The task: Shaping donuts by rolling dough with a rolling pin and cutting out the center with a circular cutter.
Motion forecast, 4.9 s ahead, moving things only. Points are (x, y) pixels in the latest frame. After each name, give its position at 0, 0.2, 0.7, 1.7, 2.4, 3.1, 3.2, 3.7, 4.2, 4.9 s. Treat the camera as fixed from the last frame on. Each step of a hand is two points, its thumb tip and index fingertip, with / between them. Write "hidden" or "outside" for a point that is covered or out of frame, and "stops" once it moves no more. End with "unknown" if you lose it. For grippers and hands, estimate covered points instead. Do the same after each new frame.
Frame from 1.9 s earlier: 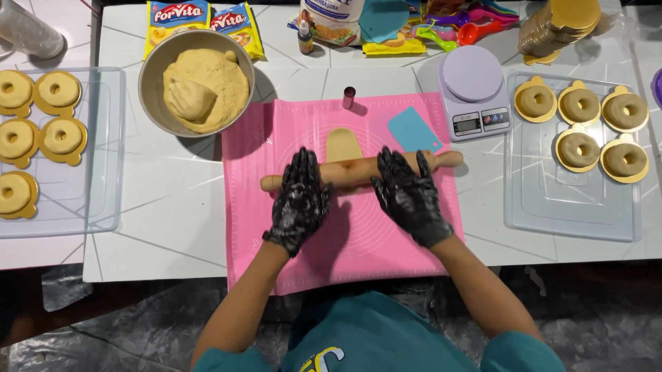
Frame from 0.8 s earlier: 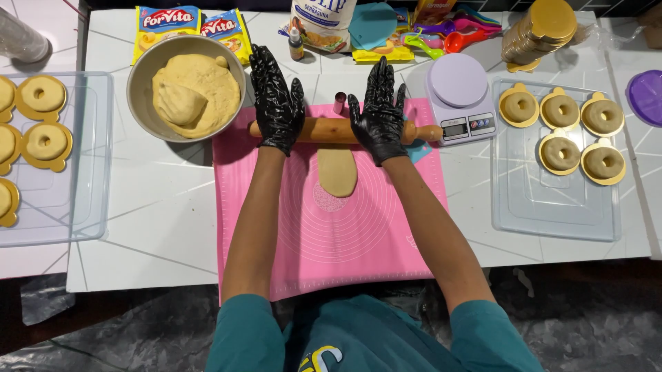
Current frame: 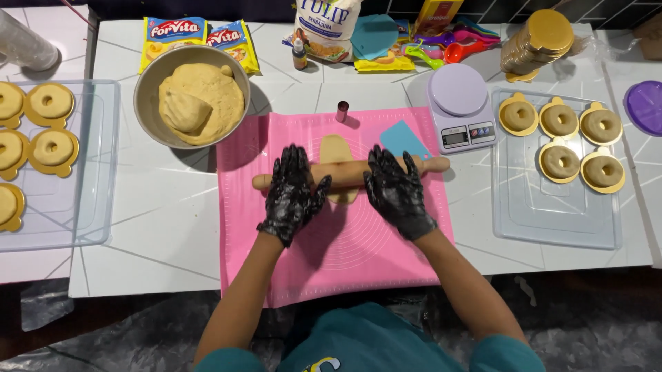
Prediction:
wooden rolling pin: (351, 174) (349, 152) (353, 165) (352, 154) (356, 178) (354, 195) (355, 190) (353, 162) (353, 181) (354, 193)
left hand: (327, 182)/(306, 151) (321, 132)/(293, 105) (320, 161)/(302, 137) (323, 151)/(304, 132) (316, 170)/(305, 150) (314, 186)/(296, 166) (312, 181)/(295, 160) (312, 125)/(293, 115) (307, 167)/(288, 150) (309, 189)/(295, 171)
right hand: (367, 177)/(369, 152) (361, 130)/(372, 104) (362, 165)/(370, 139) (369, 130)/(381, 103) (370, 177)/(372, 149) (366, 211)/(367, 182) (364, 202)/(366, 172) (359, 142)/(373, 114) (362, 181)/(372, 152) (369, 201)/(377, 172)

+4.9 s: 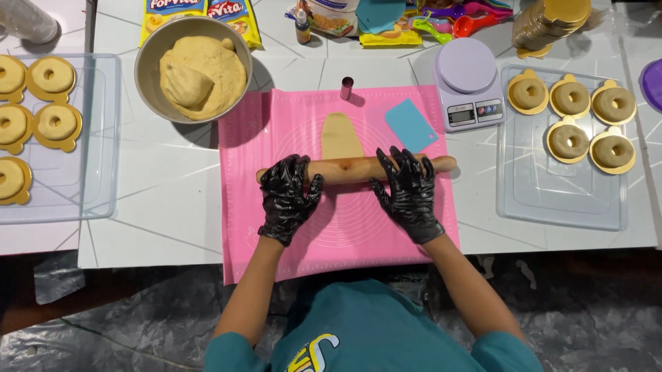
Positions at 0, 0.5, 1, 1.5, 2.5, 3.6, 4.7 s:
wooden rolling pin: (356, 170) (356, 164) (358, 152) (356, 171) (355, 134) (352, 131) (352, 123)
left hand: (311, 166)/(297, 147) (316, 155)/(305, 135) (316, 178)/(307, 161) (314, 168)/(304, 153) (307, 110)/(296, 109) (304, 103)/(294, 100) (302, 97)/(290, 109)
right hand: (371, 178)/(379, 150) (375, 166)/(390, 145) (373, 148)/(389, 128) (377, 179)/(393, 149) (379, 103)/(401, 96) (382, 95)/(395, 98) (386, 87)/(393, 86)

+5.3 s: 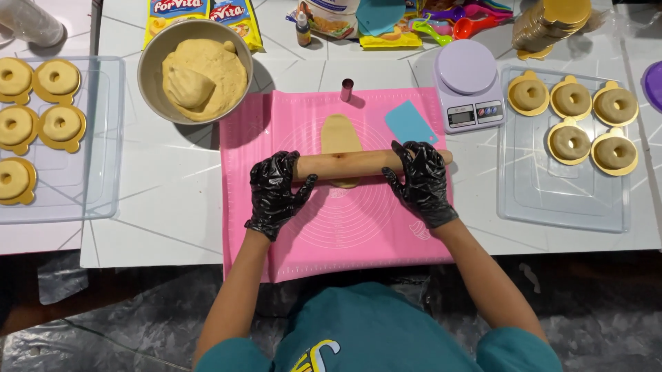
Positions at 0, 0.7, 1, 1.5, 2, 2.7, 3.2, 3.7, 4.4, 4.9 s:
wooden rolling pin: (353, 164) (350, 148) (350, 162) (352, 137) (352, 160) (352, 161) (352, 183) (356, 197) (355, 178) (352, 158)
left hand: (311, 173)/(297, 152) (304, 142)/(294, 135) (307, 160)/(294, 145) (303, 117)/(293, 123) (307, 160)/(295, 143) (305, 160)/(294, 146) (308, 182)/(289, 175) (304, 212)/(277, 183) (294, 193)/(278, 172) (293, 167)/(281, 142)
right hand: (386, 169)/(392, 141) (393, 141)/(400, 130) (389, 161)/(399, 139) (392, 110)/(402, 118) (392, 159)/(403, 138) (391, 164)/(403, 139) (394, 181)/(412, 182) (398, 217)/(416, 173) (411, 194)/(418, 157) (395, 163)/(410, 128)

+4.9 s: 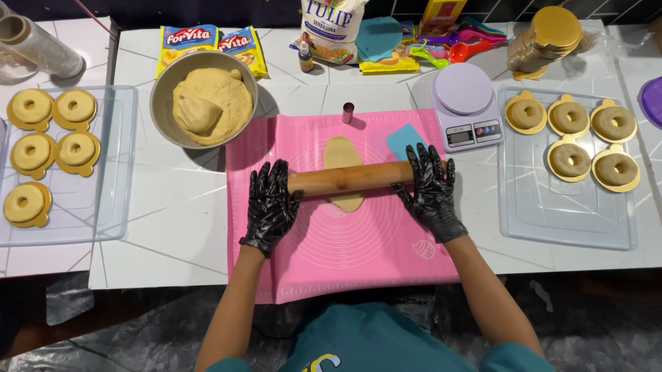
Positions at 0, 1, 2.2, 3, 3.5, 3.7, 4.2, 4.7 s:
wooden rolling pin: (354, 179) (349, 139) (358, 201) (350, 146) (352, 164) (355, 185) (359, 212) (350, 134)
left hand: (297, 188)/(285, 165) (283, 112)/(277, 101) (294, 221)/(283, 195) (287, 126)/(286, 112) (293, 155)/(278, 136) (294, 193)/(280, 167) (294, 230)/(284, 205) (290, 152)/(279, 127)
right hand: (397, 183)/(410, 149) (396, 114)/(406, 98) (413, 215)/(422, 174) (403, 116)/(408, 102) (404, 156)/(412, 134) (405, 192)/(421, 164) (416, 220)/(423, 188) (399, 147)/(414, 119)

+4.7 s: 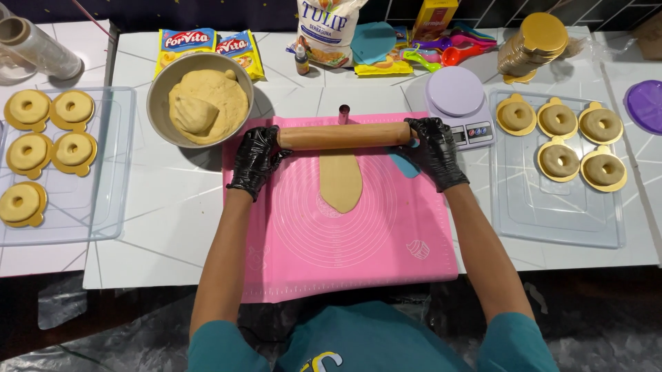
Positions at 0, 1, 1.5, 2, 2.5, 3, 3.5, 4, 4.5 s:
wooden rolling pin: (344, 135) (347, 189) (350, 204) (343, 170) (346, 201) (341, 151) (342, 141) (345, 174) (349, 199)
left hand: (285, 153)/(275, 128) (284, 207)/(277, 186) (278, 221)/(276, 205) (270, 186)/(270, 166) (271, 214)/(270, 200) (267, 158)/(268, 135) (265, 149)/(267, 133) (273, 191)/(273, 177) (274, 216)/(274, 199)
right hand: (393, 147)/(407, 120) (405, 196)/(414, 170) (420, 204)/(418, 187) (411, 172)/(412, 156) (419, 202)/(416, 186) (409, 149)/(407, 135) (410, 141)/(406, 126) (414, 173)/(415, 156) (421, 197)/(418, 181)

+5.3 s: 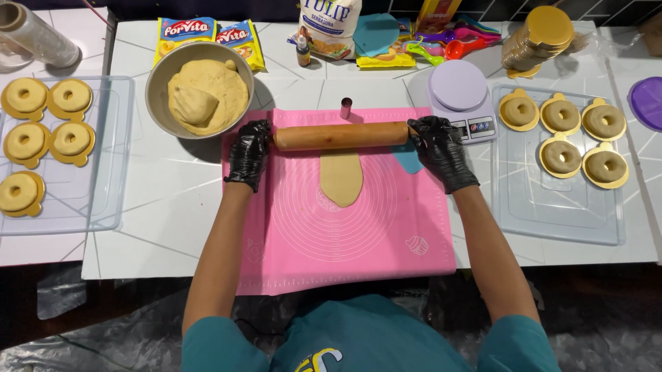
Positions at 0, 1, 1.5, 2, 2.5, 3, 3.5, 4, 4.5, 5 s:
wooden rolling pin: (341, 135) (343, 162) (341, 139) (343, 166) (344, 169) (342, 154) (343, 185) (341, 152) (343, 180) (345, 183)
left hand: (264, 134)/(269, 126) (267, 175)/(270, 160) (268, 140)/(270, 132) (273, 176)/(273, 163) (271, 176)/(272, 164) (270, 158)/(275, 148) (266, 194)/(265, 186) (268, 155)/(269, 142) (272, 191)/(273, 178) (274, 194)/(272, 179)
right hand: (413, 134)/(409, 120) (413, 164)/(412, 147) (408, 141)/(409, 129) (415, 169)/(412, 153) (416, 172)/(412, 157) (414, 150)/(413, 143) (418, 190)/(415, 174) (410, 157)/(408, 140) (416, 181)/(412, 166) (417, 187)/(412, 169)

